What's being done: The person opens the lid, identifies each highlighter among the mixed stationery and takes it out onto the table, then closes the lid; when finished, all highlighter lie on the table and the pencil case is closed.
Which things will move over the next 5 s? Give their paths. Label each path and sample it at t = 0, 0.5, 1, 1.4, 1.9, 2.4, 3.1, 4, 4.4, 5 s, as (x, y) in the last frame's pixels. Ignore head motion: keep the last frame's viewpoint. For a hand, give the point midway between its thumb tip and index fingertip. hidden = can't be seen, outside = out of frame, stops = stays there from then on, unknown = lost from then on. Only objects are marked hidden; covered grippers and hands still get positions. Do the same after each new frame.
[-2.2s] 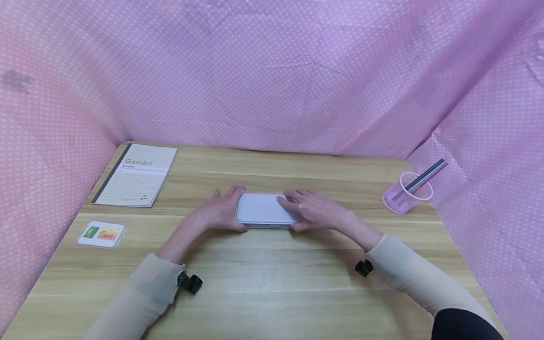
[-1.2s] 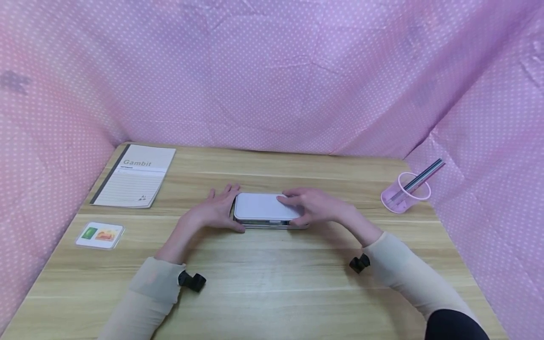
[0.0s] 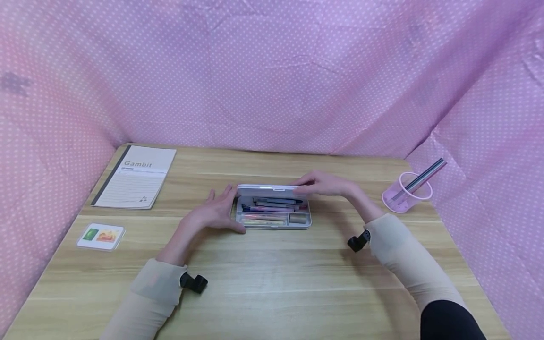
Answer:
white hinged pencil case: (274, 207) (273, 197) stops
right hand: (289, 191) (295, 171) (298, 166) (299, 166) (300, 166) (307, 161) (290, 190) (282, 208) stops

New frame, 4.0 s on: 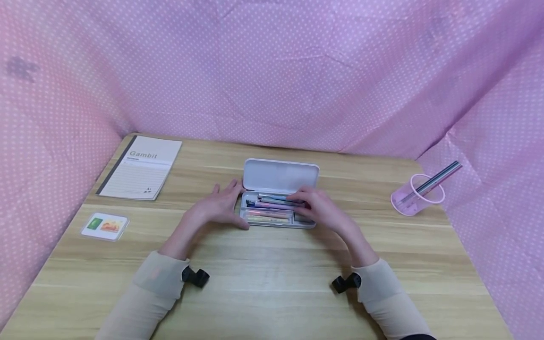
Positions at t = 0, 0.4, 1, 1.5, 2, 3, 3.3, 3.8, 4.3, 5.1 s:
pale green highlighter: (280, 197) (280, 197) (279, 198) (279, 198) (281, 199) (322, 197) (345, 192) stops
right hand: (288, 207) (287, 207) (288, 207) (288, 206) (289, 206) (331, 200) (351, 195) stops

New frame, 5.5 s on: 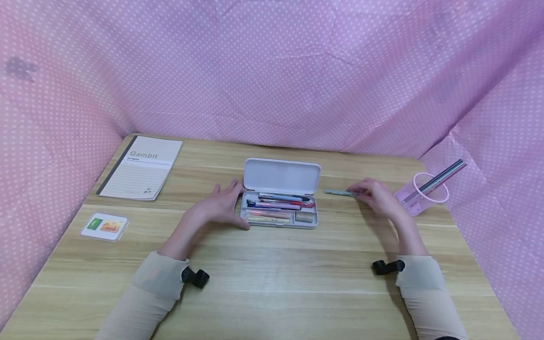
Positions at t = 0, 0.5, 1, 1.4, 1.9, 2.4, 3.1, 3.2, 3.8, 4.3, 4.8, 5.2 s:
right hand: (353, 194) (350, 186) (301, 192) (284, 199) (284, 203) (285, 203) (286, 204) (286, 204) (287, 205) (287, 205) (287, 205) (293, 203)

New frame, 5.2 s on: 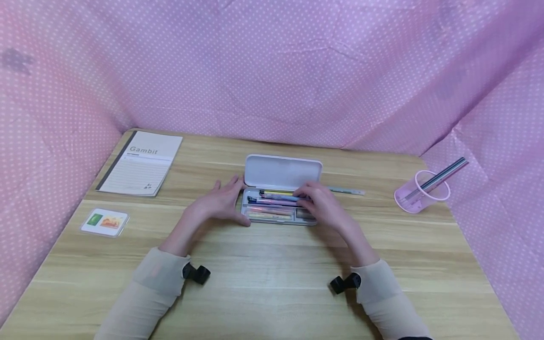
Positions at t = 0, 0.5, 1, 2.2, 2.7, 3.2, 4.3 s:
pale blue highlighter: (285, 197) (334, 196) (347, 195) stops
right hand: (294, 200) (342, 198) (356, 197) (354, 200) (354, 200) (355, 201) (302, 195)

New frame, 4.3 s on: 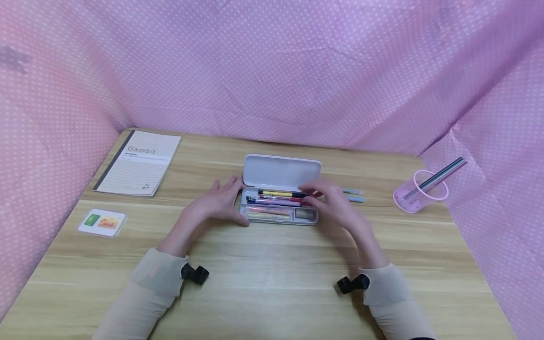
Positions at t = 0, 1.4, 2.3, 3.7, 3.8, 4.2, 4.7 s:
pale purple highlighter: (280, 202) (279, 201) (280, 202) (344, 204) stops
right hand: (301, 195) (284, 204) (285, 204) (355, 205) stops

